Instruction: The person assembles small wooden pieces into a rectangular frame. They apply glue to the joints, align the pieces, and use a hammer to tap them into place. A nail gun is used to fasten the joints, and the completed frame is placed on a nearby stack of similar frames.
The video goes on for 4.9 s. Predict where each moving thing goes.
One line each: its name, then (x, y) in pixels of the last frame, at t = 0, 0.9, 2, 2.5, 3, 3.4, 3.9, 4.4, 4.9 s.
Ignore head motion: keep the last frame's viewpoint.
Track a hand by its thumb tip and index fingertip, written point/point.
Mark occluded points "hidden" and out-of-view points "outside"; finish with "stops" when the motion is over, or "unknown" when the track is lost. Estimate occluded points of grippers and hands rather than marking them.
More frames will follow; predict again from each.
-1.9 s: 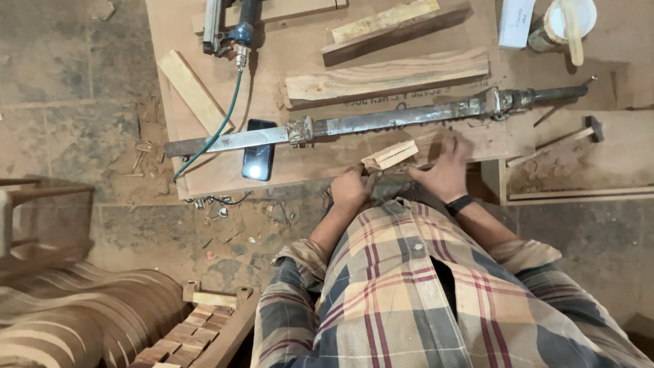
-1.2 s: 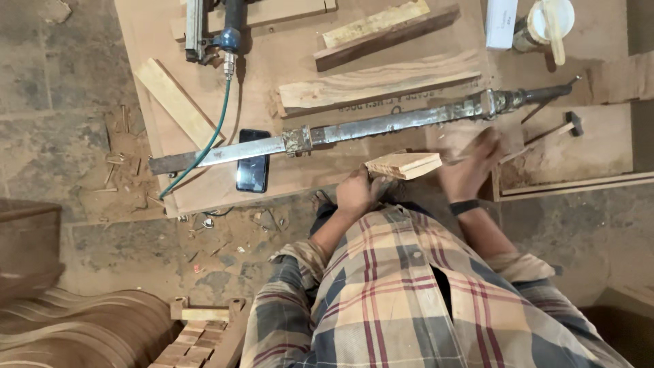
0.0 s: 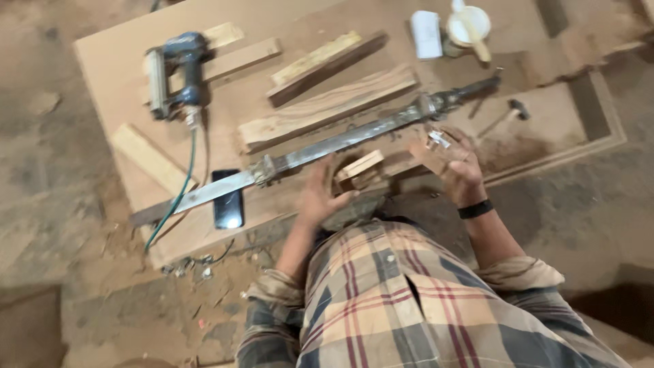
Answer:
wooden block with a hole: (433, 152) (364, 149) (367, 150) (367, 151) (365, 156) (365, 156) (364, 158) (362, 151) (379, 135)
left hand: (357, 194)/(337, 157) (371, 189)/(344, 141) (368, 182)/(343, 140) (363, 184)/(343, 142) (360, 185)/(342, 144) (365, 184)/(342, 141) (374, 189)/(340, 143) (363, 180)/(344, 142) (372, 180)/(343, 145)
right hand: (447, 163)/(440, 128) (384, 187)/(359, 129) (392, 180)/(344, 138) (383, 190)/(349, 145) (370, 193)/(326, 159) (383, 188)/(338, 155) (376, 195)/(335, 160) (374, 186)/(334, 160) (345, 192)/(281, 113)

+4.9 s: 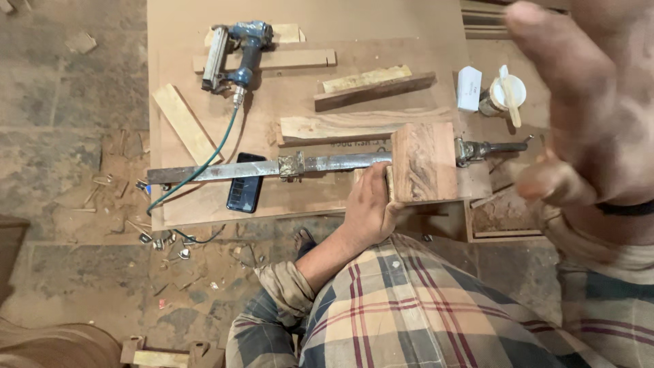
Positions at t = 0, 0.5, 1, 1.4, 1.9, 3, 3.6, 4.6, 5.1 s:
pale wooden rail: (389, 184) (394, 184) (390, 184) (376, 181) (363, 177) (379, 182) (389, 180) stops
wooden block with a hole: (423, 163) (423, 174) (413, 174) (373, 170) (329, 181) (410, 150) (424, 153) stops
wooden-handled hammer: (537, 180) (537, 180) (537, 180) (537, 180) (550, 179) (501, 202) (535, 194) (463, 189) (600, 179)
left hand: (405, 202)/(385, 162) (409, 200)/(389, 158) (408, 206)/(387, 159) (375, 208)/(355, 171) (337, 219)/(315, 193) (401, 199)/(382, 158) (409, 200)/(391, 159) stops
right hand: (411, 199)/(377, 112) (391, 210)/(330, 114) (410, 186)/(382, 147) (497, 189)/(503, 188) (491, 188)/(498, 189) (515, 196)/(485, 168) (525, 204)/(505, 177) (511, 180)/(494, 142) (569, 176)/(555, 162)

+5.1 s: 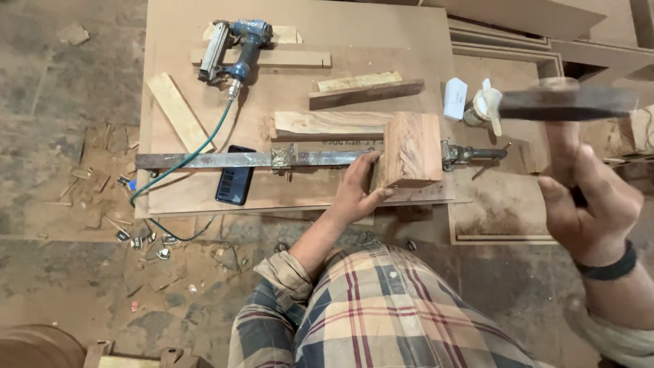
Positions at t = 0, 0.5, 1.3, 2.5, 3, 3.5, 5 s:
pale wooden rail: (377, 174) (404, 188) (390, 210) (374, 193) stops
wooden block with a hole: (413, 149) (452, 163) (456, 205) (436, 178) (434, 180) (434, 179) (422, 182)
wooden block with a hole: hidden hidden (315, 195) (309, 184) (310, 184) (310, 183) (298, 184)
wooden-handled hammer: (564, 143) (510, 190) (478, 238) (394, 228) (349, 203) (364, 209) (416, 224)
left hand: (393, 190)/(379, 153) (398, 213)/(386, 173) (382, 225)/(391, 198) (315, 195)/(303, 177) (305, 197)/(304, 181) (306, 197)/(305, 179) (346, 214)/(347, 192)
right hand: (541, 172)/(528, 157) (512, 222)/(520, 192) (473, 265)/(482, 246) (403, 253)/(403, 227) (369, 235)/(358, 210) (373, 229)/(366, 207) (414, 250)/(428, 229)

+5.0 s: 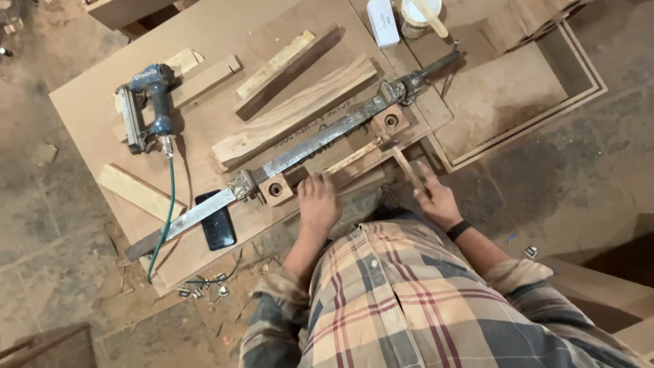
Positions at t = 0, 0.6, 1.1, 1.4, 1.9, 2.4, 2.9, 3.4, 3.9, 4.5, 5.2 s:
pale wooden rail: (350, 158) (377, 161) (314, 163) (319, 163) (327, 164) (331, 158) (335, 153) (347, 154) (348, 172) (315, 163) (326, 155)
wooden block with a hole: (390, 123) (416, 118) (327, 126) (327, 131) (340, 123) (345, 116) (346, 109) (370, 96) (413, 126) (360, 157) hidden
wooden block with a hole: (275, 190) (300, 177) hidden hidden hidden hidden hidden (292, 184) (258, 200) (250, 146) (353, 132)
wooden-handled hammer: (406, 167) (464, 160) (454, 126) (431, 99) (485, 54) (499, 38) (515, 19) (455, 82) (449, 116) (371, 144) (371, 189)
left hand: (334, 193)/(324, 172) (356, 171)/(356, 161) (339, 178)/(316, 136) (347, 174)/(314, 139) (355, 168)/(323, 153) (358, 167)/(322, 144) (360, 161)/(327, 138) (352, 173)/(330, 151) (343, 172)/(340, 156) (329, 165)/(325, 156) (373, 194)/(379, 171)
right hand: (416, 192)/(421, 164) (459, 186)/(459, 174) (462, 156)/(472, 154) (465, 136)/(465, 143) (468, 132)/(478, 125) (509, 118)/(500, 100) (466, 105)/(477, 102) (483, 135)/(470, 143) (439, 167)/(446, 167) (371, 169)/(373, 166) (384, 166)/(387, 156)

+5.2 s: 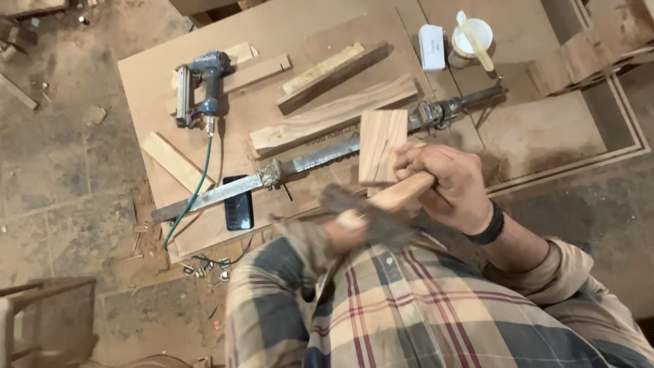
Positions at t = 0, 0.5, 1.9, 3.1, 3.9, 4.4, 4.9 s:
pale wooden rail: (353, 164) (363, 159) (372, 155) (364, 161) (371, 184) stops
wooden block with a hole: (383, 146) (403, 125) (409, 129) (400, 129) (428, 154) stops
wooden-handled hammer: (390, 199) (363, 181) (422, 151) (433, 156) (450, 204) (445, 183) (428, 191)
left hand: (390, 211)/(400, 190) (380, 173)/(357, 134) (386, 174)/(393, 162) (381, 177)/(386, 160) (376, 185)/(373, 183) (377, 181)/(375, 178) (336, 185)/(323, 174)
right hand: (407, 180)/(411, 171) (413, 181)/(406, 160) (475, 177)/(491, 177) (468, 201)/(481, 195) (453, 237)/(460, 240) (451, 214)/(457, 212) (439, 218)/(447, 219)

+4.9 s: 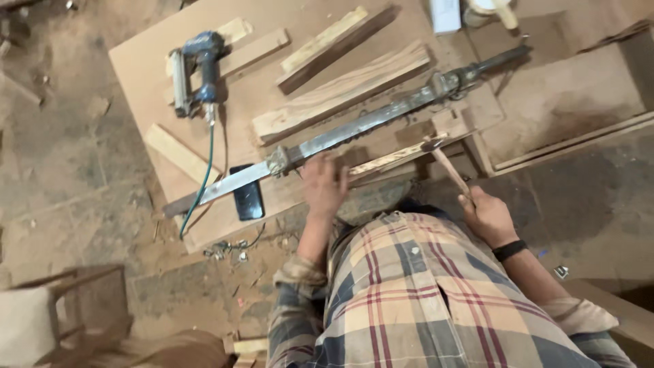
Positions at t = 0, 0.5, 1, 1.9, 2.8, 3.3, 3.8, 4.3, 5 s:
pale wooden rail: (388, 160) (398, 156) (404, 156) (373, 160) (363, 143) (353, 148) (360, 131) (380, 120) (386, 124)
wooden block with a hole: (317, 174) (322, 173) (318, 174) (293, 159) (293, 161) (281, 161) (290, 144) (318, 137) (329, 142)
wooden block with a hole: (450, 125) (452, 122) (450, 124) (443, 130) (431, 97) (417, 104) (435, 86) (444, 71) (444, 78)
wooden-handled hammer: (450, 170) (367, 179) (488, 157) (514, 112) stops
long metal bar clamp: (349, 131) (349, 131) (349, 131) (349, 131) (349, 131) (349, 131) (349, 131) (327, 123) (330, 124)
left hand: (348, 168)/(334, 157) (326, 177)/(309, 174) (363, 181)/(354, 160) (364, 162)/(359, 157) (351, 156)/(354, 154) (343, 161)/(347, 157) (360, 145)/(372, 143) (303, 165)/(283, 146) (307, 172)/(296, 149)
right hand: (460, 196)/(469, 197) (396, 195)/(398, 185) (477, 184)/(483, 188) (445, 153)/(439, 129) (445, 124)/(448, 100) (435, 131)/(433, 111) (403, 133)/(385, 101) (413, 114)/(397, 92) (416, 122)/(402, 96)

